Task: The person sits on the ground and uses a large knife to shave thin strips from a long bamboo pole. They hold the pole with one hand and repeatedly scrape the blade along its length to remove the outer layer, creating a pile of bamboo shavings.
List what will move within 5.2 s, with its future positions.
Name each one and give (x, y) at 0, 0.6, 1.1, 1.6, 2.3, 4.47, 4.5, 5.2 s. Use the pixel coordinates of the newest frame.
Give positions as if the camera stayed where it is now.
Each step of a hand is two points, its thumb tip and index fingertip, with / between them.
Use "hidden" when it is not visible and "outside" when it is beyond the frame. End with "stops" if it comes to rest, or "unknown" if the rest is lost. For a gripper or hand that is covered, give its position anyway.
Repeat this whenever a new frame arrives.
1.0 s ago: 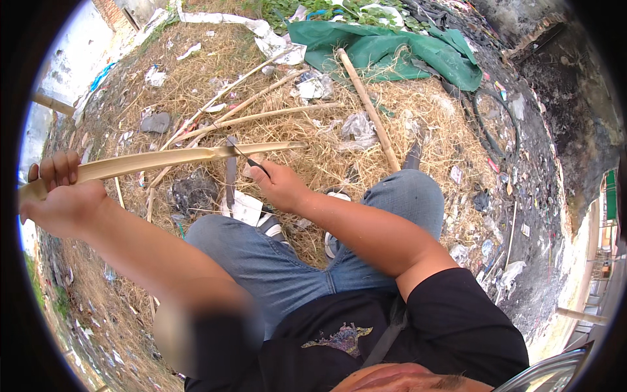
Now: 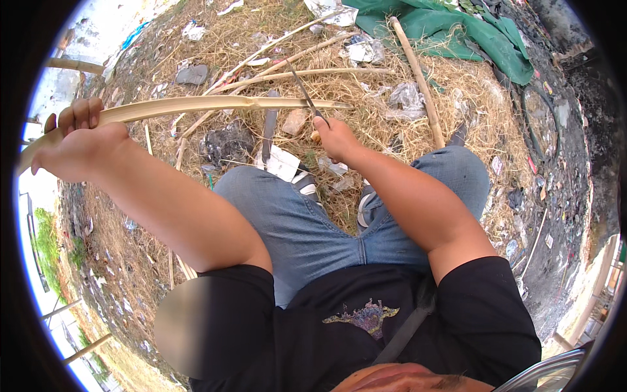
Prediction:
long split bamboo strip: (176, 105) (189, 103) (192, 102) (181, 102) (169, 100) (188, 83) (187, 84) (186, 78)
large black-handled knife: (308, 98) (274, 97) (275, 96) (310, 110) (273, 92) (264, 69) (255, 79) (270, 74)
right hand: (314, 118)/(317, 132) (297, 130)/(305, 137) (302, 128)/(311, 137) (305, 123)/(313, 132) (295, 124)/(304, 132) (291, 108)/(298, 122) (286, 114)/(294, 125) (293, 111)/(295, 123)

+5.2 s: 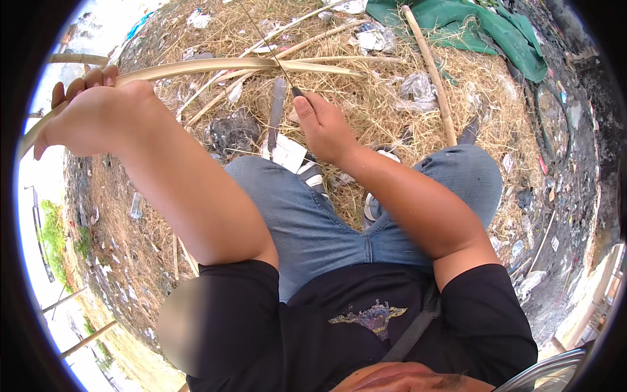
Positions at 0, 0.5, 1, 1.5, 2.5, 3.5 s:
long split bamboo strip: (184, 67) (188, 70) (193, 69) (192, 63) (195, 57) (198, 65)
large black-handled knife: (277, 62) (304, 71) (287, 79) (270, 65) (281, 50) (292, 60)
right hand: (302, 100)/(303, 113) (307, 102)/(313, 113) (298, 99)/(300, 112) (292, 98)/(300, 112) (310, 85)/(309, 102) (308, 83)/(315, 102)

